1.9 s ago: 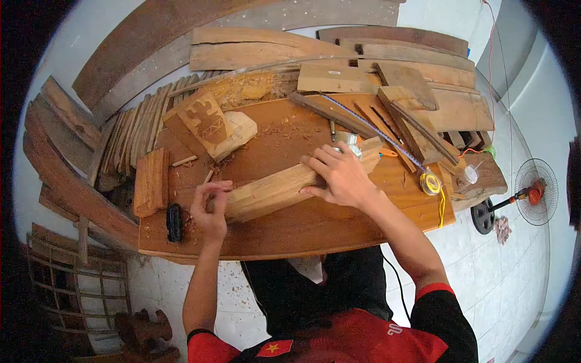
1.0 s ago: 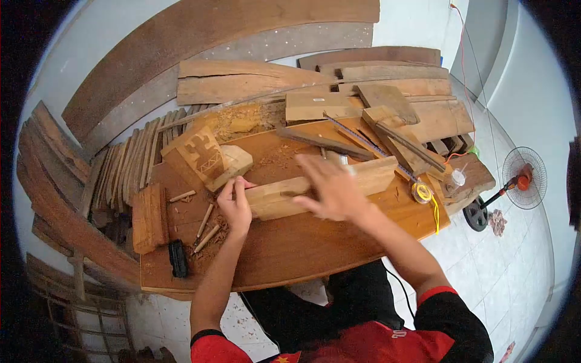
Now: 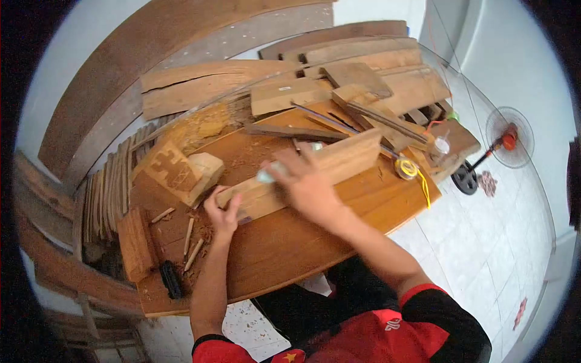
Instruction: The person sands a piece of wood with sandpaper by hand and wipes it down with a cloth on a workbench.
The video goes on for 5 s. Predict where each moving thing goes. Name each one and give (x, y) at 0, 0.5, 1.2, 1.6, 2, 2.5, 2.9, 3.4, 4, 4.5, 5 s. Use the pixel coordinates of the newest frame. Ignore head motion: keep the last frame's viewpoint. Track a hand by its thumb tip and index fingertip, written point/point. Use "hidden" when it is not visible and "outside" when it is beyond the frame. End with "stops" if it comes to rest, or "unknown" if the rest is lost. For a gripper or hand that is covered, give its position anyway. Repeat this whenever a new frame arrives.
long pale wooden plank: (304, 175) (276, 187) (274, 187) (302, 178) (267, 192) (270, 188) (285, 183) (281, 185) (281, 185) stops
pale green cloth: (270, 173) (339, 176) (337, 174) (249, 213) (331, 188) (305, 195) (270, 213) (336, 178) (338, 179) (284, 147) (308, 155)
left hand: (237, 193)/(233, 191) (218, 192)/(220, 195) (224, 191)/(223, 189) (224, 191)/(223, 187) (225, 191)/(224, 189) (227, 189)/(224, 188) (224, 190)/(222, 188) stops
right hand: (286, 182)/(271, 164) (328, 158)/(348, 127) (326, 162)/(341, 128) (236, 221)/(239, 173) (319, 170)/(333, 131) (299, 187)/(303, 144) (253, 221)/(255, 169) (318, 169)/(342, 130) (320, 169)/(339, 128) (299, 134)/(279, 114) (303, 180)/(303, 146)

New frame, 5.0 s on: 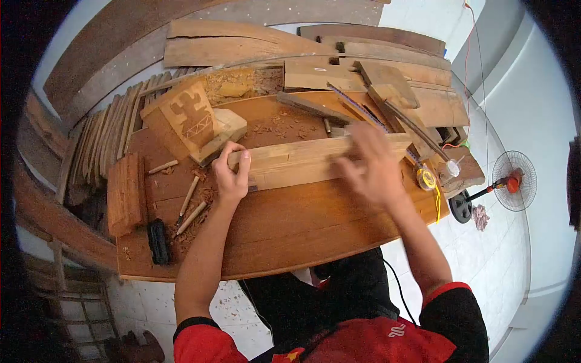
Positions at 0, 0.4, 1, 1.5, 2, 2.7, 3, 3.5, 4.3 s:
long pale wooden plank: (320, 161) (333, 157) (311, 161) (315, 159) (330, 158) (328, 158) (326, 159) (329, 160) (334, 157)
pale green cloth: (354, 138) (311, 134) (380, 134) (369, 133) (295, 143) (274, 147) (401, 136) (274, 145) (295, 142)
right hand: (342, 162)/(351, 127) (262, 188)/(291, 134) (343, 162)/(376, 126) (346, 167)/(367, 132) (259, 191)/(279, 144) (251, 200)/(264, 149) (383, 158)/(402, 131) (246, 197)/(252, 146) (260, 202)/(274, 147)

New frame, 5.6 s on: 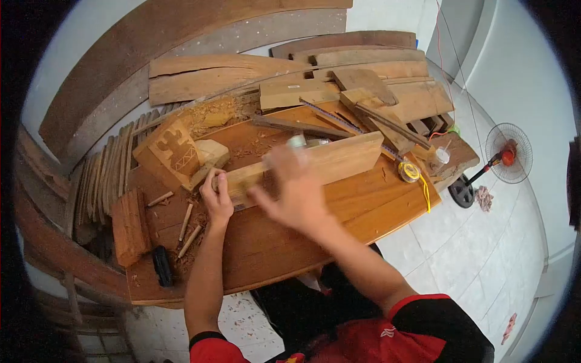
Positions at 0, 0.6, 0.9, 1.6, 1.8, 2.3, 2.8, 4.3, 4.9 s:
long pale wooden plank: (307, 168) (300, 172) (308, 169) (301, 170) (302, 171) (299, 169) (293, 173) (290, 174) (304, 172)
pale green cloth: (293, 144) (366, 135) (251, 166) (305, 149) (307, 151) (324, 141) (375, 136) (348, 139) (277, 158)
right hand: (257, 187)/(271, 157) (324, 160)/(349, 132) (231, 216)/(239, 173) (276, 193)/(294, 154) (284, 202)/(296, 158) (285, 187)/(304, 147) (351, 160)/(366, 132) (334, 167)/(334, 142) (253, 213)/(261, 168)

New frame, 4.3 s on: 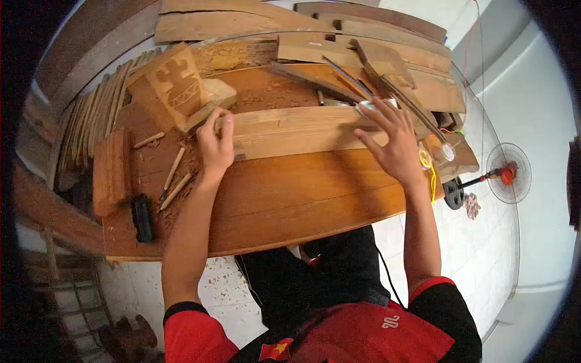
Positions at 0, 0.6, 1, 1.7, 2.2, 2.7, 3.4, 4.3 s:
long pale wooden plank: (307, 131) (323, 131) (310, 131) (308, 131) (311, 130) (308, 127) (319, 128) (309, 130)
pale green cloth: (375, 108) (297, 109) (400, 111) (303, 108) (327, 103) (357, 104) (271, 113) (281, 191)
right hand: (359, 133)/(364, 107) (263, 167)/(281, 116) (379, 136)/(393, 110) (278, 157)/(293, 106) (286, 155)/(317, 97) (325, 152)/(346, 98) (259, 158)/(262, 104) (434, 358)/(473, 360)

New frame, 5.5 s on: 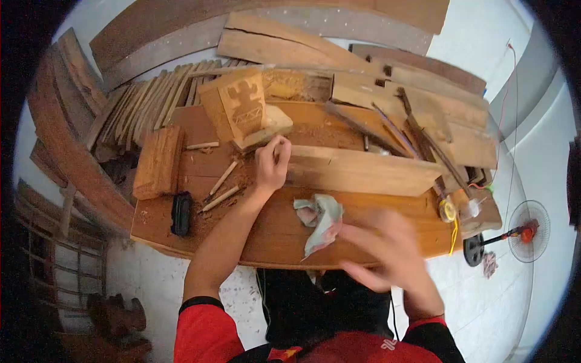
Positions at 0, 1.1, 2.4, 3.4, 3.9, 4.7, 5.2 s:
long pale wooden plank: (361, 172) (357, 169) (352, 171) (367, 173) (355, 168) (354, 167) (346, 165)
pale green cloth: (320, 221) (399, 172) (406, 172) (337, 166) (401, 175) (408, 175) (373, 175)
right hand: (347, 262)/(342, 231) (360, 173)/(388, 144) (367, 177)/(395, 143) (293, 184)/(309, 138) (362, 182)/(396, 147) (380, 183)/(401, 148) (351, 185)/(369, 143)

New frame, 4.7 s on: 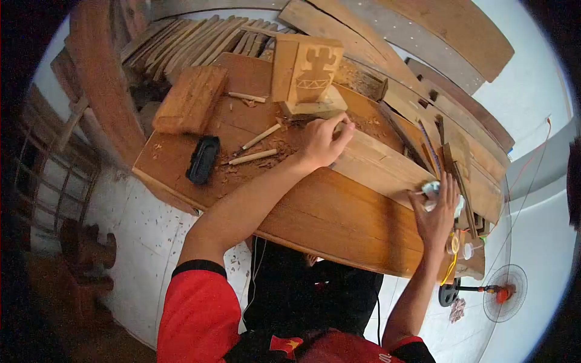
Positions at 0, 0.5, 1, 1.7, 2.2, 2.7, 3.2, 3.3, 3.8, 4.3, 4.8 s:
pale green cloth: (442, 197) (418, 186) (433, 190) (438, 193) (436, 192) (445, 197) (446, 196) (445, 197) (428, 190) (420, 184) (453, 204)
carved wooden panel: (306, 70) (306, 70) (306, 70) (317, 85) (313, 90) (315, 79) (313, 70) (314, 71) (312, 71) (310, 73) (324, 72)
left hand: (354, 126)/(347, 128) (351, 126)/(344, 128) (305, 69)/(259, 48) (310, 94)/(321, 77) (310, 128)/(313, 85) (303, 104)/(315, 55) (295, 92)/(310, 54) (297, 89)/(311, 51) (296, 63)/(297, 47) (287, 45)/(289, 37) (363, 119)/(366, 115)
right hand: (414, 195)/(443, 171) (394, 188)/(424, 156) (396, 188)/(433, 159) (398, 197)/(432, 165) (398, 196)/(431, 164) (411, 195)/(444, 174) (411, 199)/(445, 175) (407, 197)/(445, 172) (386, 204)/(427, 166) (371, 186)/(416, 156) (424, 198)/(457, 181)

